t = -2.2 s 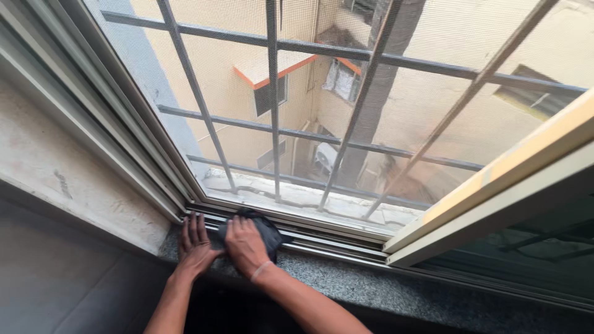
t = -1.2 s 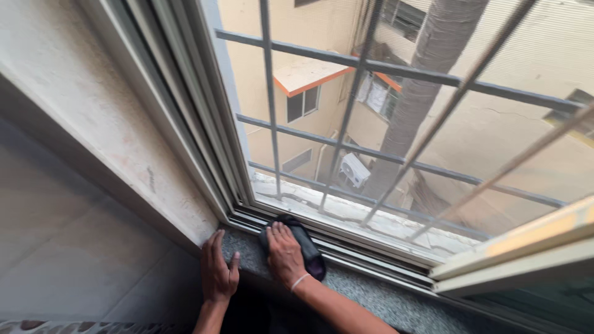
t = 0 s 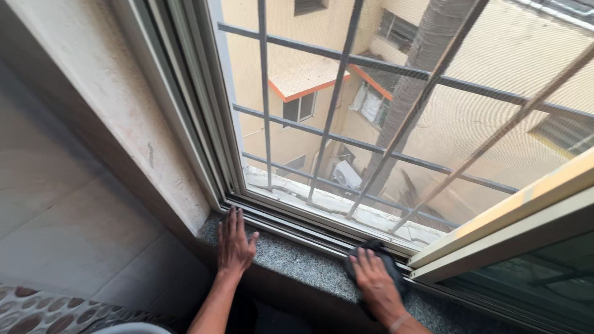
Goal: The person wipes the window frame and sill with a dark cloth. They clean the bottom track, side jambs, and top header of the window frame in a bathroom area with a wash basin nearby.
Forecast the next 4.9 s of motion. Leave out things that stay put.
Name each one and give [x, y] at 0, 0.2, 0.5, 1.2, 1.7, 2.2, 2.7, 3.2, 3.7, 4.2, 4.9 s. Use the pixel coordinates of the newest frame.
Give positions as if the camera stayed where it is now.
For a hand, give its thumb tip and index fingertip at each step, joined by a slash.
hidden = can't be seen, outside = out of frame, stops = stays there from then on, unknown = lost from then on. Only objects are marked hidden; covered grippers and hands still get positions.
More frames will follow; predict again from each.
dark cloth: [379, 266] [403, 273] [373, 266] [300, 242] [398, 269] [350, 276] [340, 277] [325, 266] [339, 258] [327, 262] [328, 276]
left hand: [255, 232]/[237, 208] [253, 231]/[234, 208] [248, 227]/[228, 204] [248, 215]/[229, 210] [253, 217]/[230, 204] [321, 255]/[316, 227] [325, 263]/[328, 261] [330, 257]/[329, 250] [311, 255]/[315, 235] [330, 266]/[340, 240] [313, 260]/[317, 230]
right hand: [367, 276]/[356, 254] [402, 293]/[390, 265] [351, 274]/[341, 244] [287, 246]/[280, 226] [401, 288]/[386, 260] [366, 250]/[354, 248] [352, 250]/[344, 251] [335, 260]/[333, 256] [375, 260]/[371, 244] [332, 260]/[334, 239] [348, 268]/[333, 250]

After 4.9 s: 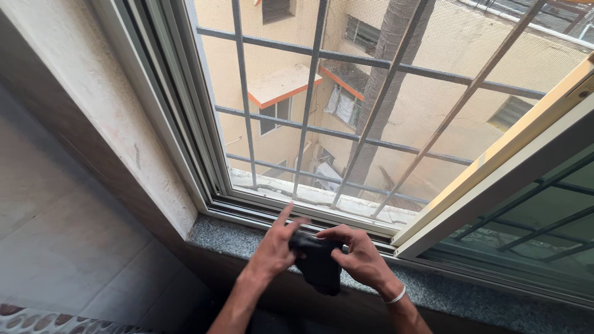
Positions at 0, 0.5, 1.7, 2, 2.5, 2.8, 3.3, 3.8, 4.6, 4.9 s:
dark cloth: [318, 262] [312, 246] [349, 289] [357, 288] [380, 270] [366, 228] [300, 212] [257, 194] [393, 236] [340, 221]
sliding mesh window screen: [348, 107] [348, 107] [410, 107] [469, 121] [427, 159] stops
left hand: [303, 250]/[304, 220] [330, 233]/[318, 238] [292, 164]/[282, 157] [366, 187]/[357, 176] [281, 214]/[272, 206] [241, 218]/[226, 202] [242, 212]/[226, 196] [240, 207]/[218, 192] [239, 212]/[229, 194] [237, 210]/[225, 192]
right hand: [336, 252]/[321, 237] [317, 261]/[317, 235] [359, 275]/[357, 270] [365, 274]/[366, 274] [381, 254]/[382, 253] [353, 235]/[344, 219] [289, 214]/[285, 211] [224, 190]/[228, 193] [381, 236]/[384, 241] [332, 222]/[328, 220]

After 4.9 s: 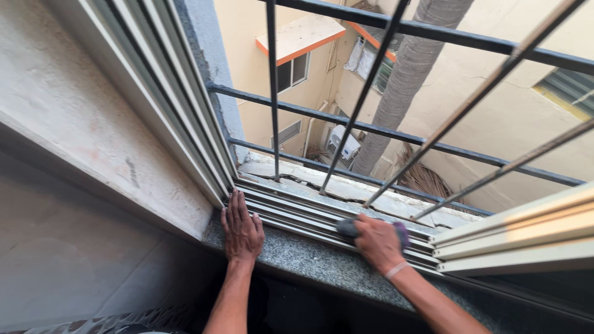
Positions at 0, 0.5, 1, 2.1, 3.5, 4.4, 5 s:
dark cloth: [373, 232] [277, 185] [386, 233] [270, 183] [351, 217] [287, 193] [287, 188]
left hand: [253, 214]/[239, 191] [257, 208]/[240, 192] [258, 217]/[256, 195] [254, 206]/[233, 188] [251, 208]/[235, 195] stops
right hand: [364, 232]/[359, 230] [246, 183]/[249, 186] [373, 228]/[373, 230] [240, 179]/[244, 186] [337, 218]/[336, 215] [265, 195]/[273, 198] [253, 194]/[263, 197]

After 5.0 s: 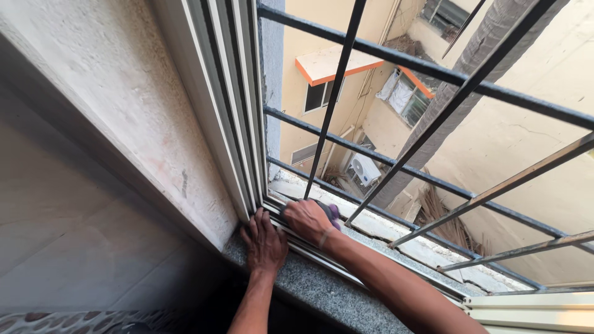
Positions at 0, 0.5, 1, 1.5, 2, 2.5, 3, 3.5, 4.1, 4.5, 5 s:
dark cloth: [320, 212] [311, 213] [416, 274] [445, 284] [328, 231] [428, 280] [463, 295] [481, 316] [373, 262] [391, 271] [438, 306]
left hand: [282, 228]/[266, 211] [279, 225]/[266, 206] [277, 227]/[268, 208] [282, 226]/[276, 207] [283, 228]/[277, 209] [283, 228]/[279, 210] [285, 226]/[279, 206] [284, 230]/[279, 209] [281, 232]/[276, 211] [284, 240]/[279, 220] [284, 239]/[278, 221]
right hand: [286, 213]/[294, 218] [279, 211]/[284, 212] [392, 268]/[393, 271] [425, 279]/[425, 278] [297, 222]/[300, 225] [408, 273]/[409, 272] [432, 268]/[431, 269] [448, 291]/[449, 289] [343, 247]/[345, 243] [375, 269]/[375, 268] [434, 304]/[436, 301]

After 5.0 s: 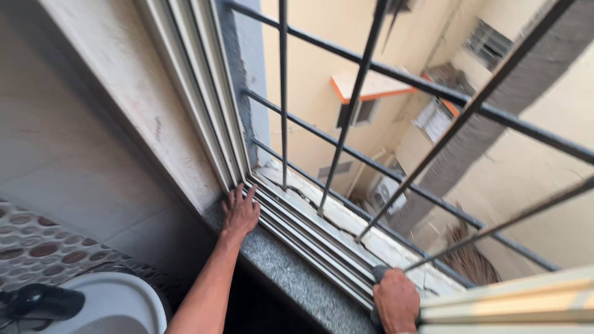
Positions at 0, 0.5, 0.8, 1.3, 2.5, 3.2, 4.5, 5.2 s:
dark cloth: [383, 286] [304, 208] [282, 179] [327, 220] [302, 200] [303, 199] [267, 212] [216, 127]
left hand: [254, 201]/[252, 185] [259, 215]/[249, 194] [263, 215]/[252, 194] [260, 220]/[251, 197] [272, 214]/[252, 194] [272, 216]/[252, 193] [264, 186]/[254, 181] [202, 71]/[188, 80]
right hand: [379, 283]/[383, 282] [279, 200]/[281, 201] [253, 174]/[256, 177] [297, 213]/[300, 217] [276, 196]/[278, 195] [275, 193]/[276, 195] [271, 189]/[266, 190] [216, 125]/[220, 101]

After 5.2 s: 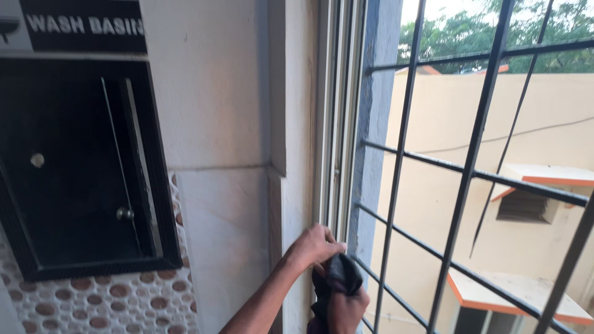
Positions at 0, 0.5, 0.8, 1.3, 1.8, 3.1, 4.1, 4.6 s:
dark cloth: [338, 280] [318, 86] [308, 136] [312, 79] outside [306, 14] [308, 176] [319, 142]
left hand: [342, 242]/[331, 245] [296, 106]/[286, 72] [292, 104]/[286, 72] [294, 89]/[285, 53] [300, 82]/[289, 47] [297, 88]/[289, 56] [294, 154]/[290, 124] [283, 179]/[294, 145]
right hand: [337, 279]/[344, 263] [320, 93]/[317, 68] [314, 146]/[313, 123] [326, 64]/[311, 49] outside [310, 11]/outside [317, 185]/[315, 166] [322, 131]/[319, 129]

